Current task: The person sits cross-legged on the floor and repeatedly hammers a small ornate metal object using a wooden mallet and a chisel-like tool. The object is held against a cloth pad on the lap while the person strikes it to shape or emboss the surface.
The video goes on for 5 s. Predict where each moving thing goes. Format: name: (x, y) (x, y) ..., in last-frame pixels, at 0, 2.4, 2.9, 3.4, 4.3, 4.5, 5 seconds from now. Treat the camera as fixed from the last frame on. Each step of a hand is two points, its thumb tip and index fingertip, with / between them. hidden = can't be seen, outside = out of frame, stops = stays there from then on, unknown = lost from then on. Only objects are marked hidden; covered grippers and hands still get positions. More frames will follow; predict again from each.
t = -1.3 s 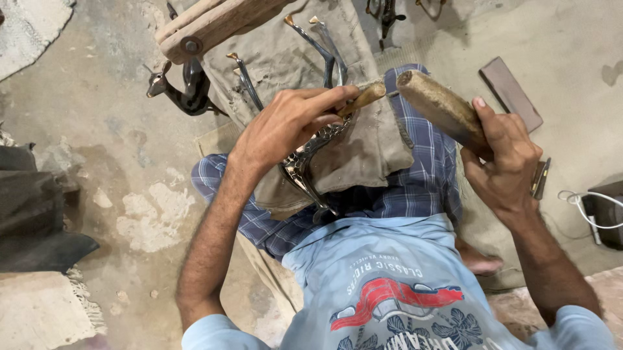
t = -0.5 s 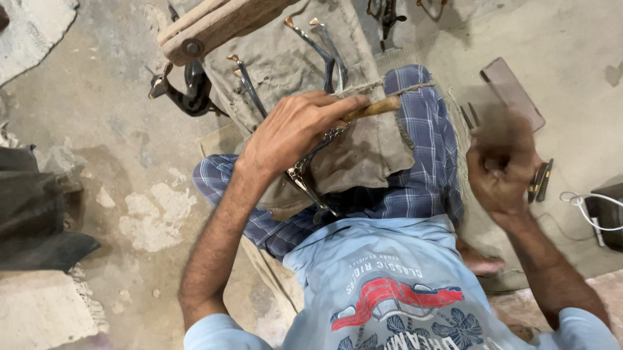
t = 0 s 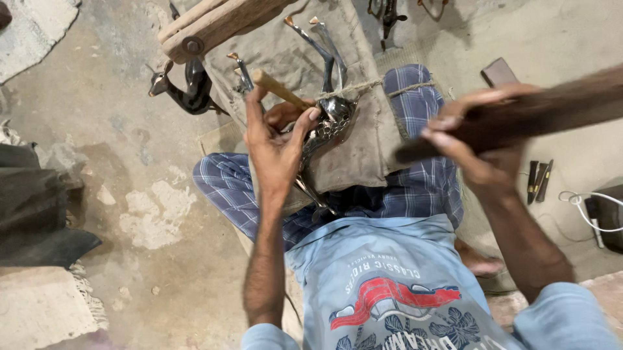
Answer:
wooden mallet stick: (526, 115) hidden (275, 50) (381, 13) (514, 40) (512, 41) (483, 82)
wooden-handled chisel: (284, 93) (281, 103) (285, 100) (309, 79) (349, 88) (350, 91) (363, 108)
left hand: (312, 108)/(271, 78) (308, 108)/(261, 92) (315, 108)/(279, 94) (327, 106)/(302, 77) (342, 113)/(346, 71) (338, 119)/(343, 81) (345, 127)/(362, 95)

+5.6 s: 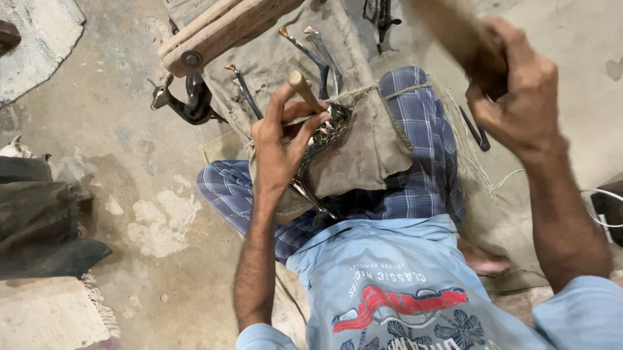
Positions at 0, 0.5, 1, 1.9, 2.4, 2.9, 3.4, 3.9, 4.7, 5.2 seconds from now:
wooden mallet stick: (469, 47) (445, 19) (387, 44) (375, 32) (396, 37) (429, 44) (443, 66) (438, 105) (449, 49) (380, 43)
wooden-handled chisel: (309, 95) (311, 95) (312, 101) (306, 98) (311, 95) (331, 88) (356, 95) (379, 116) (311, 90) (314, 99)
left hand: (321, 115)/(302, 82) (321, 116)/(301, 80) (323, 117)/(305, 96) (327, 115)/(299, 93) (330, 115)/(301, 87) (332, 114)/(320, 79) (346, 118)/(350, 79) (347, 134)/(378, 103) (330, 111)/(302, 80) (328, 114)/(304, 88)
right hand: (474, 68)/(476, 33) (463, 44)/(447, 13) (451, 37)/(412, 13) (455, 42)/(436, 25) (452, 40)/(444, 24) (467, 60)/(472, 33) (468, 68)/(465, 31) (457, 112)/(466, 105) (424, 87)/(449, 37) (434, 48)/(421, 14)

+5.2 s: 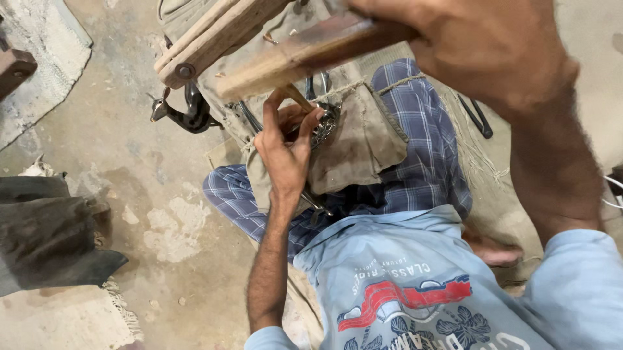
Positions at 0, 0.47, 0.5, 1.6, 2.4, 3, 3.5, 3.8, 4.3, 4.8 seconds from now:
wooden mallet stick: (355, 37) (358, 13) (358, 33) (410, 52) (435, 74) (423, 52) (418, 49) (407, 40) (460, 81) (443, 60)
wooden-handled chisel: (299, 98) (299, 88) (299, 88) (333, 90) (355, 99) (310, 90) (316, 91) (324, 88) (353, 105) (293, 88)
left hand: (315, 113)/(287, 88) (317, 110)/(290, 82) (316, 110)/(290, 82) (328, 117)/(324, 78) (332, 124)/(351, 86) (316, 113)/(301, 79) (321, 113)/(308, 79) (322, 113)/(314, 76) (332, 127)/(348, 91) (309, 112)/(285, 77)
right hand: (412, 36)/(393, 3) (423, 32)/(392, 4) (423, 32)/(392, 4) (445, 47)/(434, 29) (465, 75)/(465, 67) (447, 83)/(450, 35) (453, 51)/(423, 17) (454, 58)/(428, 10) (450, 97)/(466, 62) (447, 102)/(462, 54)

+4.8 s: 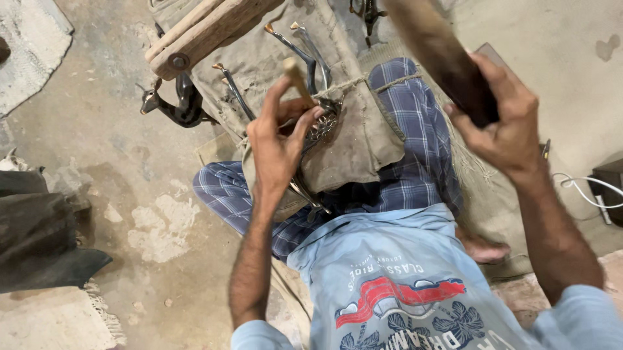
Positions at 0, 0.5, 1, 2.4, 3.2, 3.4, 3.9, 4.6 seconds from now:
wooden mallet stick: (450, 63) (382, 20) (433, 42) (479, 87) (437, 60) (450, 47) (420, 19) (433, 20)
wooden-handled chisel: (301, 86) (303, 96) (277, 76) (374, 112) (349, 75) (342, 72) (315, 72) (319, 73)
left hand: (315, 110)/(294, 75) (318, 111)/(291, 83) (301, 102)/(271, 68) (345, 129)/(370, 100) (338, 111)/(346, 71) (334, 109)/(338, 68) (327, 107)/(311, 70) (328, 106)/(315, 64)
right hand: (451, 105)/(469, 58) (460, 29)/(452, 8) (410, 88)/(409, 56) (434, 125)/(447, 119) (426, 90)/(437, 78) (426, 87)/(434, 69) (431, 50)/(429, 7) (439, 49)/(446, 14)

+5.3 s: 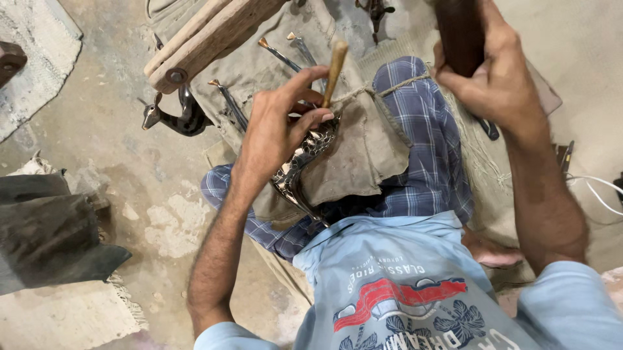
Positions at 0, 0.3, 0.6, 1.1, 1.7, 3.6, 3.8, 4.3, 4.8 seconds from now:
wooden mallet stick: (461, 37) (439, 83) (441, 99) (415, 127) (450, 125) (455, 5) (455, 7) (471, 48) (471, 112)
wooden-handled chisel: (333, 76) (352, 85) (361, 102) (365, 90) (378, 110) (315, 65) (318, 66) (350, 76) (371, 104)
left hand: (328, 111)/(329, 70) (336, 117)/(346, 77) (338, 128)/(359, 91) (345, 119)/(365, 80) (345, 122)/(376, 96) (327, 100)/(312, 63) (325, 97)/(315, 66) (339, 107)/(348, 66) (341, 124)/(369, 89)
right hand: (446, 68)/(436, 21) (441, 99)/(441, 90) (449, 117)/(449, 102) (432, 148)/(434, 117) (440, 136)/(448, 125) (452, 17)/(472, 17) (445, 33)/(467, 5) (452, 80)/(458, 25) (448, 130)/(473, 96)

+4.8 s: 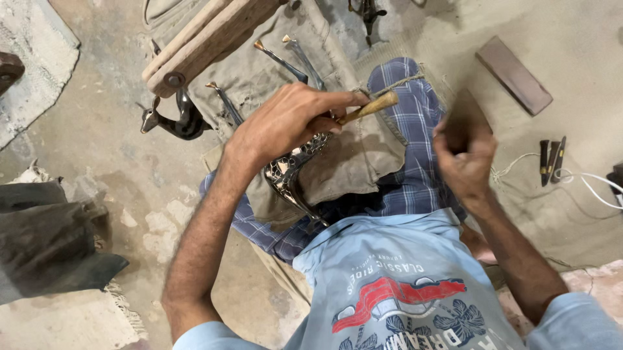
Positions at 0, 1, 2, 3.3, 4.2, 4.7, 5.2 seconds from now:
wooden mallet stick: (465, 117) (430, 119) (428, 63) (438, 53) (483, 98) (440, 155) (466, 115)
wooden-handled chisel: (368, 109) (374, 101) (308, 75) (344, 77) (369, 99) (376, 120) (327, 59)
left hand: (339, 128)/(365, 94) (347, 121)/(374, 86) (321, 103)/(302, 70) (336, 107)/(339, 73) (342, 123)/(367, 88) (345, 126)/(379, 107) (328, 97)/(323, 53)
right hand: (444, 134)/(467, 101) (431, 157)/(442, 120) (445, 96)/(443, 44) (470, 80)/(462, 24) (445, 144)/(467, 108) (426, 164)/(461, 131) (410, 154)/(417, 142)

